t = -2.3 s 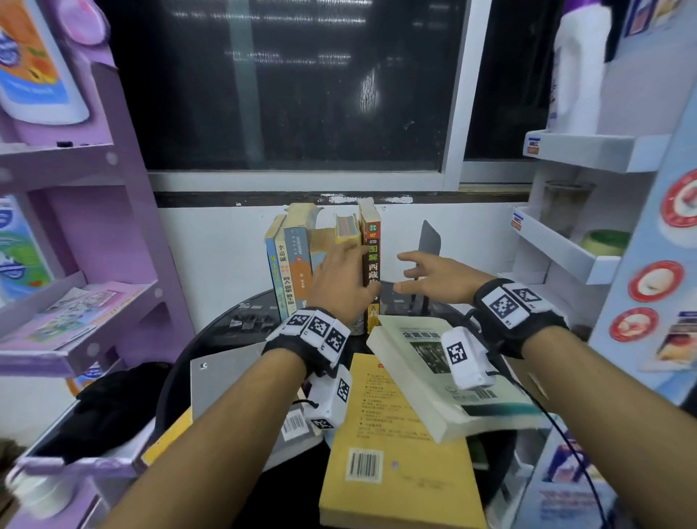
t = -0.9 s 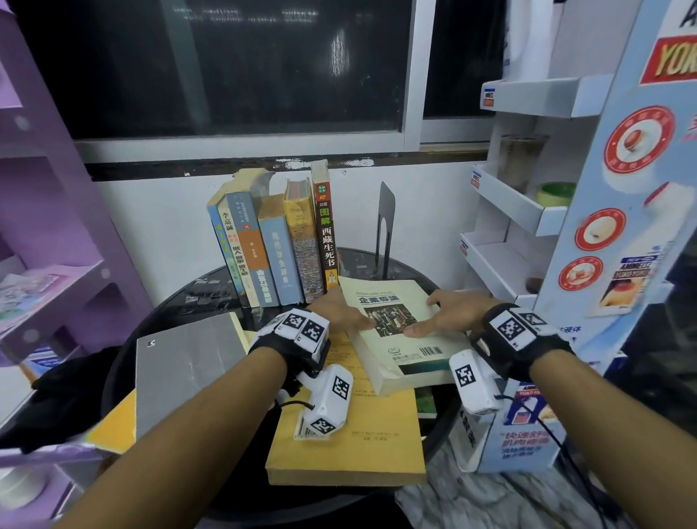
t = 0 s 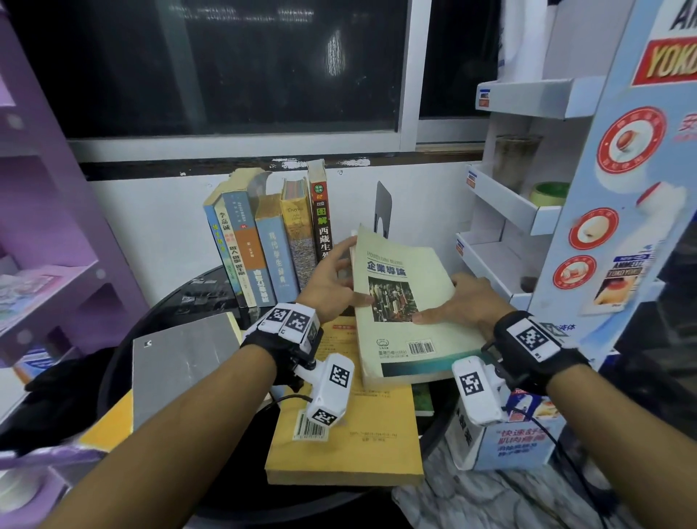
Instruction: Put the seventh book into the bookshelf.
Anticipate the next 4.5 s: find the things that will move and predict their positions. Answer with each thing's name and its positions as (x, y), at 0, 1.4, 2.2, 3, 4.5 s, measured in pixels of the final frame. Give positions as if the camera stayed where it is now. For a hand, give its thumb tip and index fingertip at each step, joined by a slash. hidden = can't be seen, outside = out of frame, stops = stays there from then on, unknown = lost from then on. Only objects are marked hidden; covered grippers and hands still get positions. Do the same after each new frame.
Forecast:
cream book with a dark cover picture: (412, 309) (337, 291) (333, 296) (382, 260) (331, 230)
left hand: (371, 305)/(361, 242) (308, 217)/(298, 203) (305, 214)/(308, 200) (323, 187)/(314, 162) (327, 193)/(324, 172)
right hand: (403, 323)/(437, 296) (342, 241)/(353, 201) (330, 245)/(304, 186) (391, 204)/(374, 170) (334, 193)/(324, 169)

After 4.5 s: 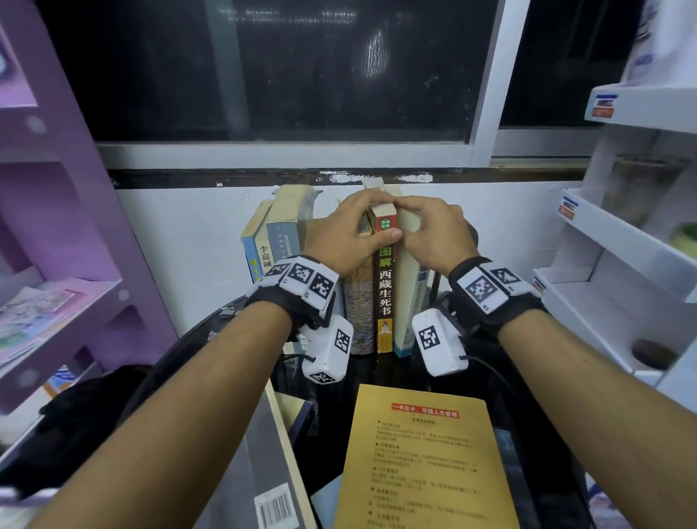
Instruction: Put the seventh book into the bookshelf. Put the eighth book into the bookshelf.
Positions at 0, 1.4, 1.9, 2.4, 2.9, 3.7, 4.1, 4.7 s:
gray book with a barcode: (253, 474) (253, 474) (253, 474) (253, 474) (253, 474) (253, 474) (230, 457) (232, 458)
left hand: (400, 229)/(393, 200) (396, 231)/(393, 194) (400, 232)/(395, 195) (400, 234)/(391, 193) (376, 263)/(368, 217) (220, 380)/(203, 341) (191, 423)/(167, 386) (195, 428)/(168, 370)
right hand: (405, 227)/(392, 195) (390, 277)/(391, 205) (389, 279)/(398, 201) (391, 279)/(412, 200) (403, 296)/(415, 224) (269, 403)/(288, 337) (210, 430)/(253, 375) (205, 471)/(250, 419)

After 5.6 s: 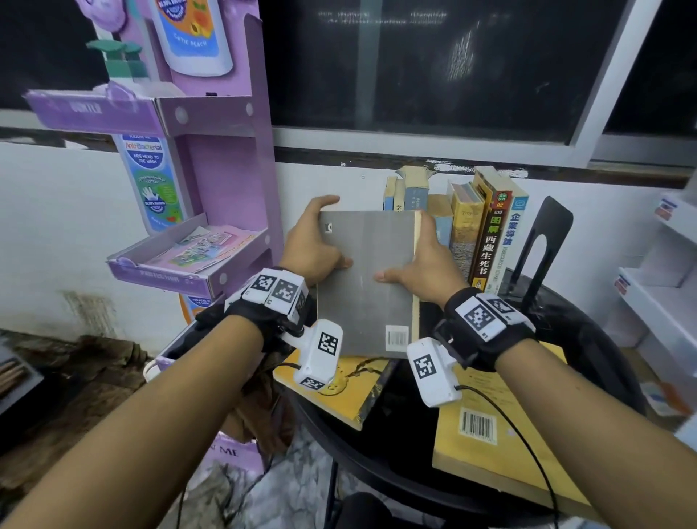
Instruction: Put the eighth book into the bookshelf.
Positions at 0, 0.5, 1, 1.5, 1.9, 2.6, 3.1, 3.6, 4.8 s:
gray book with a barcode: (366, 284) (361, 285) (355, 292) (357, 297) (404, 294) (550, 302) (574, 280) (558, 254) (520, 252)
left hand: (351, 263)/(338, 202) (357, 243)/(346, 216) (348, 236)/(343, 222) (352, 234)/(350, 227) (385, 210)/(388, 204) (507, 205)/(495, 189) (529, 195)/(520, 171) (531, 207)/(528, 185) (521, 210)/(518, 185)
right hand: (375, 275)/(417, 212) (383, 256)/(391, 227) (360, 268)/(353, 212) (369, 262)/(361, 211) (422, 250)/(414, 196) (578, 251)/(569, 205) (606, 234)/(596, 195) (588, 219)/(583, 185) (513, 259)/(517, 200)

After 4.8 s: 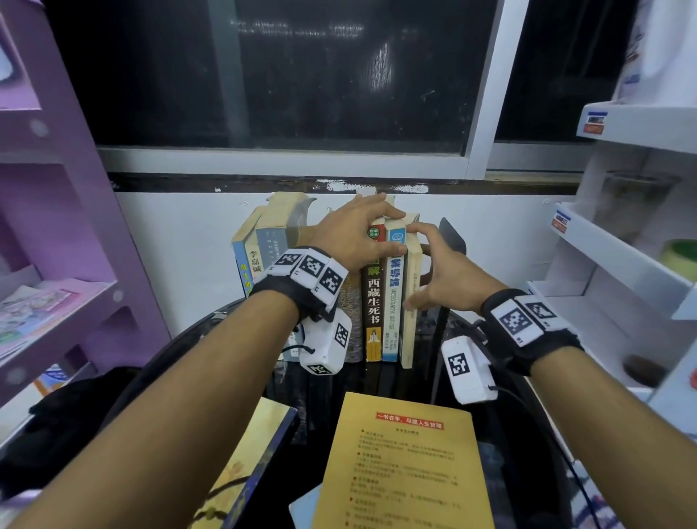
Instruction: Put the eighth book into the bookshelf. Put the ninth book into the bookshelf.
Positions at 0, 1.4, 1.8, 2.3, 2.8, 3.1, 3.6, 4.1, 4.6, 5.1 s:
thick yellow book with a red banner: (405, 469) (405, 469) (405, 469) (405, 469) (405, 469) (405, 469) (407, 479) (407, 477) (408, 459) (396, 358)
left hand: (405, 245)/(401, 212) (402, 246)/(399, 218) (403, 244)/(395, 215) (404, 246)/(399, 215) (380, 282)/(374, 225) (374, 333)/(366, 275) (376, 445)/(343, 389) (380, 463)/(353, 380) (370, 439)/(346, 336) (356, 312)/(336, 263)
right hand: (406, 306)/(402, 231) (394, 296)/(403, 241) (393, 297)/(403, 243) (402, 302)/(399, 231) (411, 325)/(417, 265) (409, 384)/(415, 337) (418, 469)/(428, 403) (417, 481)/(422, 405) (424, 465)/(431, 393) (417, 354)/(428, 280)

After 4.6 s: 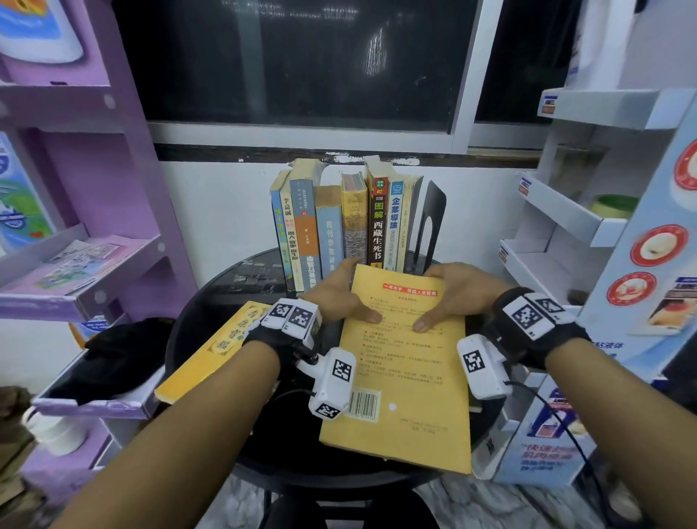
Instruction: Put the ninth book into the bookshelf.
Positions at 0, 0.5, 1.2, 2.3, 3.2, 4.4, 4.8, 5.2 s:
thick yellow book with a red banner: (401, 368) (392, 287) (379, 274) (475, 267) (433, 231) (412, 225) stops
left hand: (376, 320)/(356, 261) (368, 228)/(353, 199) (350, 222)/(345, 197) (414, 184)/(414, 164) (408, 206)/(407, 188) (410, 206)/(402, 188) stops
right hand: (412, 328)/(418, 293) (408, 250)/(417, 206) (393, 244)/(381, 187) (489, 210)/(491, 171) (438, 185)/(445, 156) (411, 233)/(409, 164) (406, 235)/(409, 165) (404, 234)/(408, 166)

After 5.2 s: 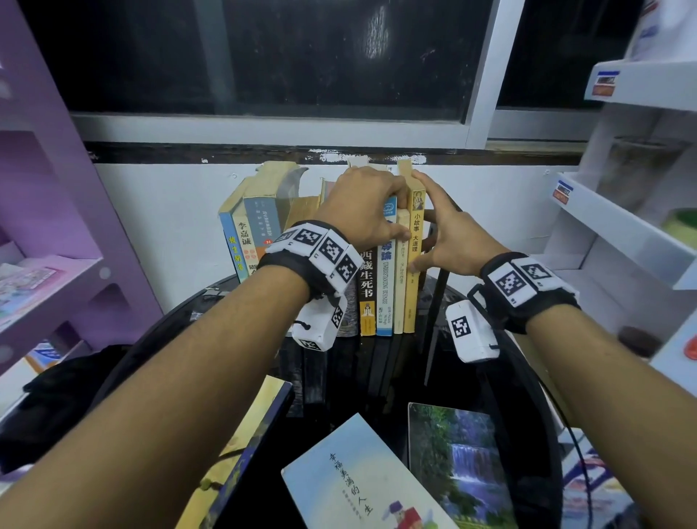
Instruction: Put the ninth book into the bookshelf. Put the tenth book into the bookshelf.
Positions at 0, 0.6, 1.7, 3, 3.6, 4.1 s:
small light-blue book with colorful houses: (365, 485) (365, 485) (365, 485) (374, 472) (365, 389) (377, 376)
left hand: (415, 229)/(401, 206) (414, 225)/(396, 209) (378, 298)/(377, 242) (346, 492)/(332, 435) (338, 386)/(318, 344) (367, 356)/(364, 303)
right hand: (407, 265)/(413, 173) (404, 264)/(410, 173) (394, 321)/(406, 259) (367, 508)/(365, 434) (363, 422)/(368, 323) (395, 382)/(381, 316)

